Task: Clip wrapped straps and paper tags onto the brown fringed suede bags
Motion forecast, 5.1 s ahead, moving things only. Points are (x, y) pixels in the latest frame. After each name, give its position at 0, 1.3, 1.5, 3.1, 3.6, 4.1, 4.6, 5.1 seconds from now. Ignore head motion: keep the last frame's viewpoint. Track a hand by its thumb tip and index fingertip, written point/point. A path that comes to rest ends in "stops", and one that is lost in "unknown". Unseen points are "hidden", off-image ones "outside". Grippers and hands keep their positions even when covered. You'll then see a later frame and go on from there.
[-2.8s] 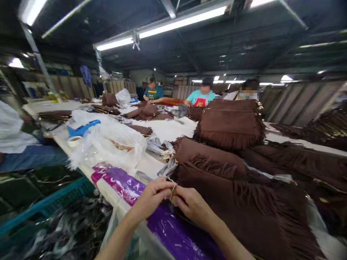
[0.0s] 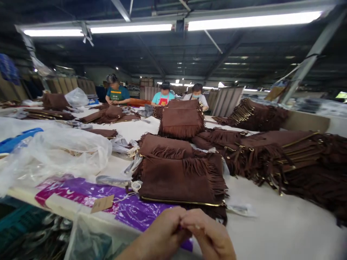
brown fringed suede bag: (179, 181) (181, 176) (181, 178) hidden hidden (180, 173) (188, 179) (187, 177)
coiled plastic-wrapped strap with gold clips: hidden hidden hidden outside outside (100, 170) (116, 175) (130, 169)
right hand: (188, 224)/(181, 225) (164, 182)/(164, 188) (162, 182)/(161, 188) unknown

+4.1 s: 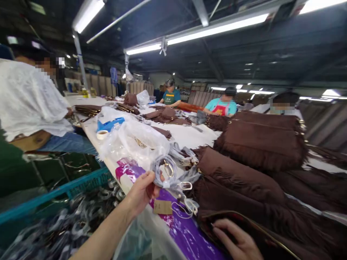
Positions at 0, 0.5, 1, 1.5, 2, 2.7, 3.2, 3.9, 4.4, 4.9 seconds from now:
brown fringed suede bag: (266, 225) (289, 248) (292, 247) (287, 241) (279, 238) (278, 230) (284, 239) (280, 239) (280, 243) (281, 248)
coiled plastic-wrapped strap with gold clips: (165, 171) (172, 179) (190, 182) (189, 183) (186, 182) (183, 180) (187, 182) (185, 182) (186, 183) (190, 185)
left hand: (154, 174)/(159, 179) (179, 196)/(187, 190) (197, 187)/(203, 188) (200, 191)/(205, 195) (194, 192)/(201, 192) (198, 189)/(201, 194) (204, 197)/(209, 196) (202, 190)/(206, 194) (203, 193)/(208, 196) (208, 191)/(212, 201)
right hand: (214, 227)/(212, 232) (217, 226)/(216, 233) (221, 221)/(222, 226) (213, 203)/(214, 210) (206, 203)/(198, 191) (214, 194)/(211, 185) (216, 198)/(211, 192) (211, 197)/(220, 203) (208, 197)/(219, 206) (209, 194)/(217, 202)

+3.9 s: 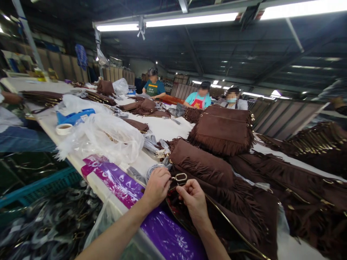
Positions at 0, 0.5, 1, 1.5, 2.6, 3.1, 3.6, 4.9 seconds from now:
brown fringed suede bag: (222, 211) (222, 213) (222, 217) (218, 221) (233, 211) (233, 212) (226, 212) (225, 210)
left hand: (170, 180)/(174, 183) (171, 183)/(175, 185) (175, 181)/(177, 188) (175, 168)/(176, 174) (191, 189)/(187, 194) (190, 186)/(187, 193) (187, 190)/(188, 183) (187, 192)/(183, 185)
right hand: (177, 186)/(185, 189) (174, 186)/(184, 192) (175, 184)/(182, 189) (182, 190)/(185, 196) (206, 185)/(201, 183) (199, 188)/(198, 188) (191, 188)/(190, 191) (191, 193)/(186, 199)

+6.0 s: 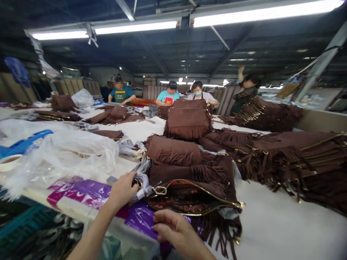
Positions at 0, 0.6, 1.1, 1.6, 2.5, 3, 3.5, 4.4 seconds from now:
brown fringed suede bag: (192, 186) (192, 186) (192, 188) (189, 189) (186, 197) (187, 203) (184, 206) (182, 222)
coiled plastic-wrapped strap with gold clips: (141, 185) (195, 236) (188, 209) hidden hidden hidden hidden hidden
left hand: (132, 181)/(136, 174) (177, 239)/(196, 222) (170, 182)/(172, 187) (163, 203)/(175, 203) (227, 243)/(221, 233) (196, 230)/(191, 235) (196, 238)/(192, 258) (179, 254)/outside
right hand: (152, 227)/(152, 220) (215, 226)/(179, 217) (201, 203)/(190, 198) (215, 222)/(205, 213) unknown

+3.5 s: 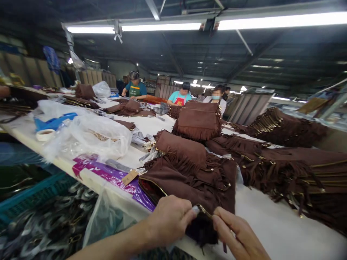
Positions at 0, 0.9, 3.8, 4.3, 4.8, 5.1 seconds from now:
brown fringed suede bag: (187, 189) (183, 204) hidden hidden hidden hidden
brown fringed suede bag: (181, 149) (181, 149) (181, 151) (188, 160) (187, 166) (180, 161)
left hand: (194, 218)/(188, 233) (176, 230)/(171, 238) (156, 153)/(159, 148) (171, 170)/(170, 172) (153, 167)/(153, 170) (151, 165)/(153, 169)
right hand: (214, 223)/(223, 243) (213, 250)/outside unknown

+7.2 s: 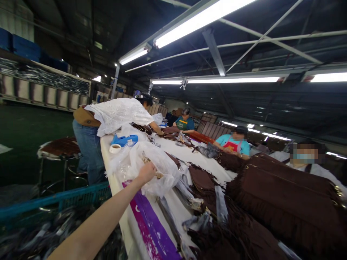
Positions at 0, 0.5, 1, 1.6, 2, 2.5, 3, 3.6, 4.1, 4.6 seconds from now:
brown paper tag with string: (158, 175) (203, 236) outside outside outside outside outside outside stops
left hand: (158, 167)/(158, 170) (195, 228)/(188, 234) outside outside (189, 256)/(190, 255) (182, 245)/(182, 247) (185, 235)/(185, 242) (189, 233)/(192, 239) (192, 232)/(194, 230) (192, 244)/(193, 256)

